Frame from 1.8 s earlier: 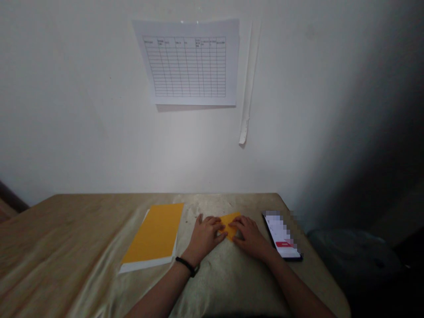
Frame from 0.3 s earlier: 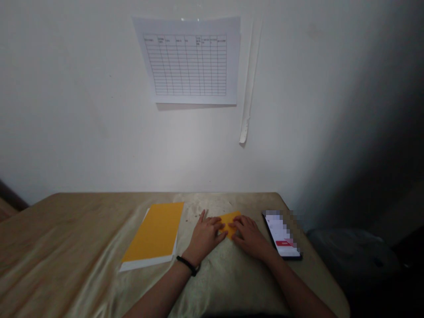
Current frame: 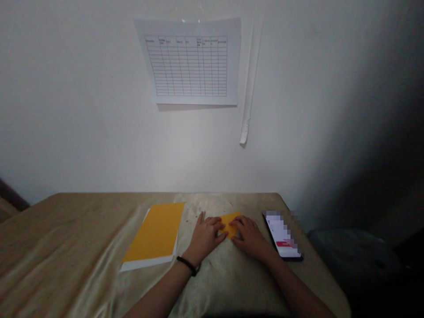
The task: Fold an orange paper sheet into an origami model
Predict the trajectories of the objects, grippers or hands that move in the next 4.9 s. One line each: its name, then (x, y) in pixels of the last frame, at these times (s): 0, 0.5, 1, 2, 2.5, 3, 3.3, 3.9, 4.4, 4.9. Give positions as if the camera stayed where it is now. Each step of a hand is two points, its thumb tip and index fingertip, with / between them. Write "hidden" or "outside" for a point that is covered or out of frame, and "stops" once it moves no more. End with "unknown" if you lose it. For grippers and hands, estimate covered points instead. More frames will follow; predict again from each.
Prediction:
left hand: (227, 233)/(226, 228) (227, 234)/(226, 229) (227, 234)/(226, 228) (227, 234)/(226, 229) (226, 234)/(226, 229) (226, 235)/(224, 228) (222, 232)/(223, 227) (207, 227)/(222, 224) (213, 226)/(219, 216) (218, 225)/(221, 227)

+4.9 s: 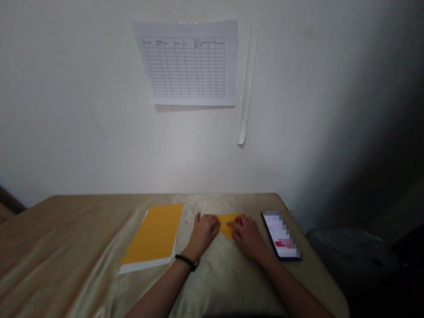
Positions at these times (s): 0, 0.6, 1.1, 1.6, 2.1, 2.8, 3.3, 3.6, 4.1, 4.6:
left hand: (217, 226)/(220, 228) (226, 236)/(220, 227) (230, 240)/(220, 226) (226, 236)/(220, 226) (220, 229)/(218, 224) (208, 220)/(211, 217) (220, 230)/(223, 228) stops
right hand: (234, 232)/(228, 224) (233, 232)/(228, 224) (233, 232)/(228, 224) (231, 235)/(228, 223) (231, 237)/(227, 226) (232, 237)/(227, 226) (243, 222)/(240, 222) (243, 222)/(241, 223) (236, 231)/(238, 221) (233, 238)/(238, 220)

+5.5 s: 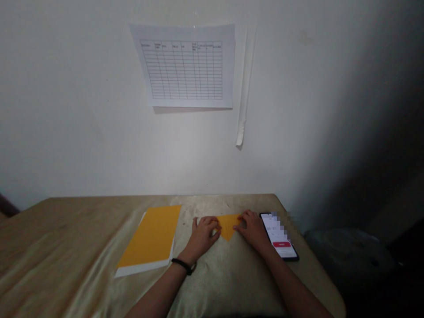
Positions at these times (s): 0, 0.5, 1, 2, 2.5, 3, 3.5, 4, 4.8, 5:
folded orange origami paper: (227, 225) (228, 225) (228, 225) (223, 224) (222, 228) (225, 236) (224, 233) stops
right hand: (236, 227)/(238, 220) (243, 218)/(239, 218) (245, 222)/(237, 214) (235, 237)/(228, 233) (230, 243)/(223, 246) (238, 236)/(228, 225) (234, 237)/(229, 237) (235, 235)/(224, 233) (231, 244)/(223, 233) (230, 244)/(223, 232)

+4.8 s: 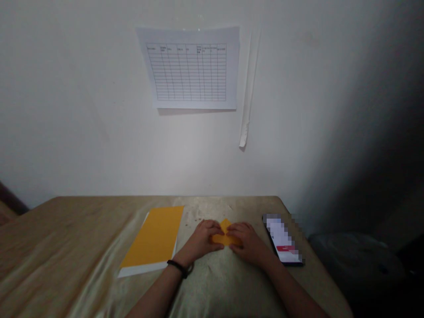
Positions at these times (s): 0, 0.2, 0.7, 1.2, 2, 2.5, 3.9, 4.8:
left hand: (223, 249)/(225, 236) (223, 248)/(225, 237) (224, 244)/(225, 238) (224, 242)/(225, 239) (220, 232)/(221, 233) (220, 233)/(221, 231) (222, 239)/(224, 235) (224, 240)/(224, 236)
right hand: (233, 246)/(225, 235) (233, 246)/(225, 234) (232, 245)/(226, 236) (233, 237)/(226, 236) (234, 232)/(233, 233) (234, 231)/(232, 232) (232, 234)/(231, 235) (247, 227)/(243, 227)

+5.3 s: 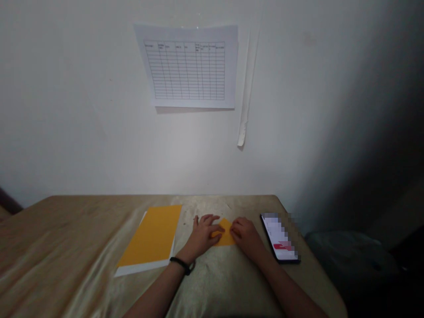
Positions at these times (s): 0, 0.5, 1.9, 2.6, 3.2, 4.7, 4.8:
left hand: (219, 237)/(224, 232) (222, 233)/(224, 235) (205, 237)/(208, 236) (214, 240)/(223, 233) (224, 245)/(226, 238) (224, 246)/(229, 235) (224, 246)/(229, 235)
right hand: (234, 231)/(230, 232) (231, 232)/(229, 232) (232, 232)/(229, 232) (232, 233)/(228, 233) (236, 230)/(234, 231) (241, 222)/(238, 222) (239, 224)/(236, 224)

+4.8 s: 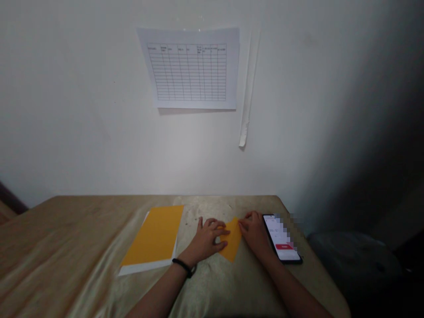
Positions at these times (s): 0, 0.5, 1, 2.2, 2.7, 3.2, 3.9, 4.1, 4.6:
folded orange origami paper: (231, 239) (230, 236) (230, 236) (231, 233) (231, 233) (231, 232) stops
left hand: (226, 245)/(231, 235) (225, 242)/(228, 231) (225, 242)/(228, 231) (223, 240)/(227, 230) (222, 240)/(227, 230) (226, 237)/(227, 229) (224, 236)/(228, 225) stops
right hand: (241, 224)/(238, 224) (234, 235)/(232, 236) (237, 223)/(235, 221) (235, 225)/(231, 226) (235, 226)/(231, 227) (235, 227)/(231, 228) (235, 230)/(232, 230) (236, 231)/(231, 232) (236, 243)/(234, 240)

